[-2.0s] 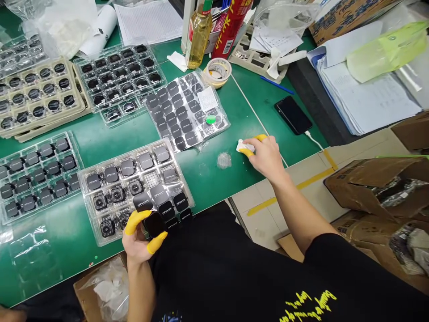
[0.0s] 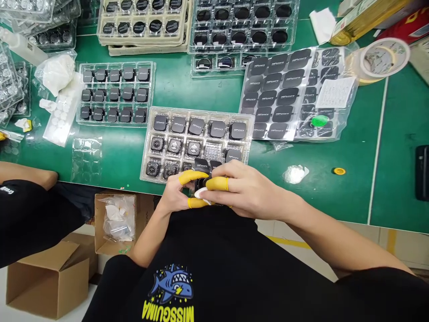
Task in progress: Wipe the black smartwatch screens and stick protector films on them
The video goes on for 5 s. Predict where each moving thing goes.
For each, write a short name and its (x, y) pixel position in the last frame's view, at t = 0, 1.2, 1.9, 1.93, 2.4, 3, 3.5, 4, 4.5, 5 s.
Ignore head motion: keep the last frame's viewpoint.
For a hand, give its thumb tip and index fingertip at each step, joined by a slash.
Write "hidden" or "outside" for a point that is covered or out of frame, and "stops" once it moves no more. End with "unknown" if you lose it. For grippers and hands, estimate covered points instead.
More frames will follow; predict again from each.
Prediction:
white cleaning wipe: (201, 194) (209, 172) (190, 184) (190, 189) (225, 177) (219, 194) (199, 188) (215, 176) (201, 199) (227, 171)
small clear sheet of black protector films: (208, 167) (213, 183) (205, 160) (205, 160) (211, 181) (212, 180) (210, 166) (217, 189) (213, 168) (216, 181)
left hand: (212, 208)/(206, 176) (207, 197)/(199, 169) (207, 202)/(198, 169) (206, 203)/(198, 169) (204, 204)/(194, 171) (205, 204)/(196, 172) (206, 205)/(197, 172) (204, 208)/(196, 174) (208, 214)/(202, 177) (205, 205)/(195, 171)
right hand: (214, 190)/(202, 193) (218, 176)/(202, 175) (207, 181)/(189, 187) (207, 183)/(189, 189) (237, 175)/(220, 180) (230, 192)/(216, 197) (215, 186)/(198, 191) (228, 178)/(214, 180) (214, 202)/(199, 200) (237, 175)/(220, 173)

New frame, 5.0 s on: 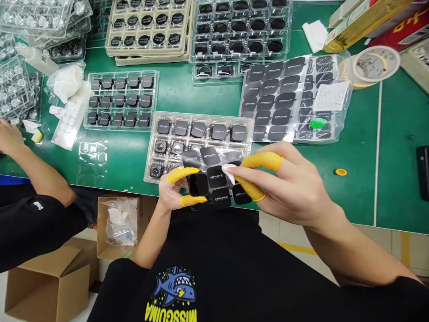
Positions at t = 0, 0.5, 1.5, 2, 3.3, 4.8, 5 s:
white cleaning wipe: (229, 171) (198, 198) (213, 196) (198, 196) (339, 161) (341, 167) (341, 167)
black smartwatch body: (198, 184) (199, 187) (198, 189) (198, 186) (203, 196) (209, 202) (209, 202)
small clear sheet of black protector films: (218, 181) (210, 165) (211, 176) (209, 166) (229, 189) (227, 198) (228, 199)
left hand: (208, 205)/(197, 171) (210, 211)/(201, 174) (204, 211)/(196, 176) (206, 208)/(199, 174) (208, 219)/(203, 181) (212, 218)/(212, 189) (214, 217)/(214, 190)
right hand: (239, 174)/(222, 173) (216, 190)/(197, 199) (228, 193)/(210, 199) (216, 190)/(197, 196) (328, 161)/(333, 163) (231, 188)/(228, 187) (231, 188)/(226, 185)

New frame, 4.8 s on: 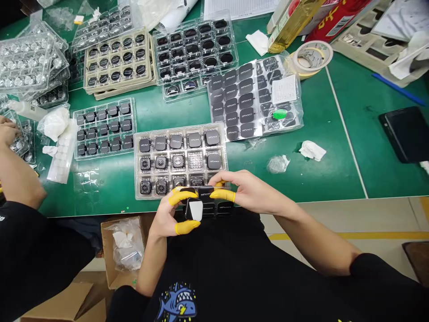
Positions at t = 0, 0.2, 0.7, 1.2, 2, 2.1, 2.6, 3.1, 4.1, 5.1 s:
black smartwatch body: (194, 210) (195, 210) (196, 209) (198, 212) (197, 208) (195, 207) (181, 214) (181, 200) (186, 198) (188, 199)
small clear sheet of black protector films: (210, 203) (211, 204) (211, 205) (208, 203) (207, 202) (207, 202) (200, 200) (201, 195) (206, 207) (207, 210)
black protector film with white logo: (206, 191) (205, 190) (205, 191) (202, 191) (201, 192) (200, 192) (196, 199) (212, 195) (186, 199) (187, 199)
left hand: (199, 225)/(195, 197) (202, 224)/(196, 198) (205, 223)/(197, 196) (206, 223)/(197, 198) (205, 219)/(192, 196) (204, 219)/(190, 196) (190, 230)/(179, 200) (189, 217)/(178, 189) (196, 217)/(185, 185) (199, 224)/(186, 185)
right hand: (211, 193)/(210, 192) (210, 193)/(207, 191) (207, 188)/(203, 187) (206, 187)/(204, 185) (212, 184)/(197, 187) (211, 186)/(196, 189) (205, 199)/(198, 208) (218, 203)/(214, 205) (191, 192)/(193, 197) (189, 191)/(193, 196)

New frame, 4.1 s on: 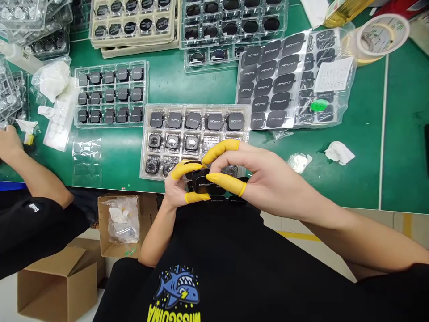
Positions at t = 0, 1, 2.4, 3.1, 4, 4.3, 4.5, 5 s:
black smartwatch body: (199, 182) (201, 182) (201, 182) (203, 182) (200, 184) (208, 187) (212, 188) (228, 143)
small clear sheet of black protector films: (221, 193) (222, 197) (220, 197) (221, 187) (219, 194) (218, 213) (217, 213) (202, 198)
black protector film with white logo: (204, 182) (204, 182) (203, 182) (204, 182) (200, 184) (208, 187) (212, 187) (228, 143)
left hand: (208, 203)/(200, 167) (209, 209)/(201, 167) (208, 209)/(200, 168) (205, 203)/(199, 168) (206, 207)/(199, 174) (214, 211)/(208, 177) (212, 210)/(211, 179) (190, 189)/(194, 181)
right hand: (212, 174)/(212, 180) (208, 173)/(211, 179) (206, 174)/(209, 179) (213, 210)/(200, 196) (219, 181)/(209, 163) (199, 196)/(212, 185) (195, 189)/(210, 189) (224, 139)/(221, 145)

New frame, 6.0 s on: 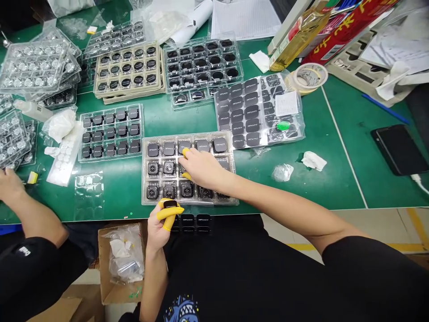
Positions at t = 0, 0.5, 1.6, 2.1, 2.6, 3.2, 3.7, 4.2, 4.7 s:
white cleaning wipe: (314, 161) (314, 161) (314, 161) (314, 161) (314, 161) (314, 161) (314, 161) (314, 154) (237, 183)
black smartwatch body: (186, 166) (186, 166) (182, 169) (199, 174) (199, 206) (193, 204) (198, 208) (200, 206) (207, 200)
small clear sheet of black protector films: (189, 221) (188, 219) (187, 222) (192, 202) (205, 220) (204, 217) (215, 214) (214, 213) (224, 204)
left hand: (176, 212)/(181, 210) (175, 209)/(178, 207) (175, 209)/(181, 208) (180, 196)/(183, 186) (205, 215)/(193, 187) (204, 213)/(192, 192) (197, 218)/(187, 198) (197, 213)/(186, 195) (214, 211)/(203, 187)
right hand: (186, 170)/(182, 164) (191, 168)/(181, 167) (188, 171)/(182, 169) (203, 172)/(196, 158) (199, 202)/(195, 195) (205, 201)/(197, 206) (284, 164)/(286, 170) (314, 156)/(311, 150) (247, 183)/(243, 179)

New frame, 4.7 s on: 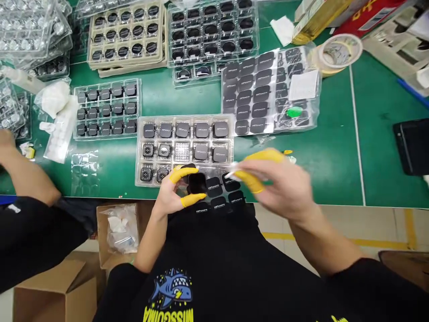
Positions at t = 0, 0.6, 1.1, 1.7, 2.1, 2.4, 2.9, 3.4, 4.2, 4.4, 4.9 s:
white cleaning wipe: (232, 169) (190, 179) (186, 195) (185, 194) (194, 178) (190, 180) (199, 166) (178, 182) (193, 192) (197, 181) (186, 195)
black smartwatch body: (197, 183) (195, 184) (191, 186) (189, 187) (190, 185) (191, 183) (186, 180) (189, 184) (185, 183) (183, 185) (188, 187)
small clear sheet of black protector films: (216, 190) (208, 209) (205, 212) (210, 212) (211, 204) (206, 205) (208, 197) (211, 206) (199, 205) (205, 197) (202, 213)
left hand: (205, 196)/(197, 172) (203, 199)/(196, 174) (203, 200)/(197, 175) (202, 203)/(195, 177) (200, 199)/(192, 173) (201, 198)/(192, 171) (196, 194)/(185, 169) (197, 200)/(188, 170) (194, 199)/(183, 172) (192, 203)/(181, 172) (196, 206)/(187, 175)
right hand: (242, 169)/(238, 165) (200, 182)/(188, 186) (196, 191)/(191, 194) (195, 193)/(191, 194) (209, 173)/(205, 178) (206, 179)/(199, 179) (212, 164)/(205, 166) (194, 177)/(183, 182) (205, 187)/(197, 191) (212, 178)/(200, 181) (200, 193)/(197, 197)

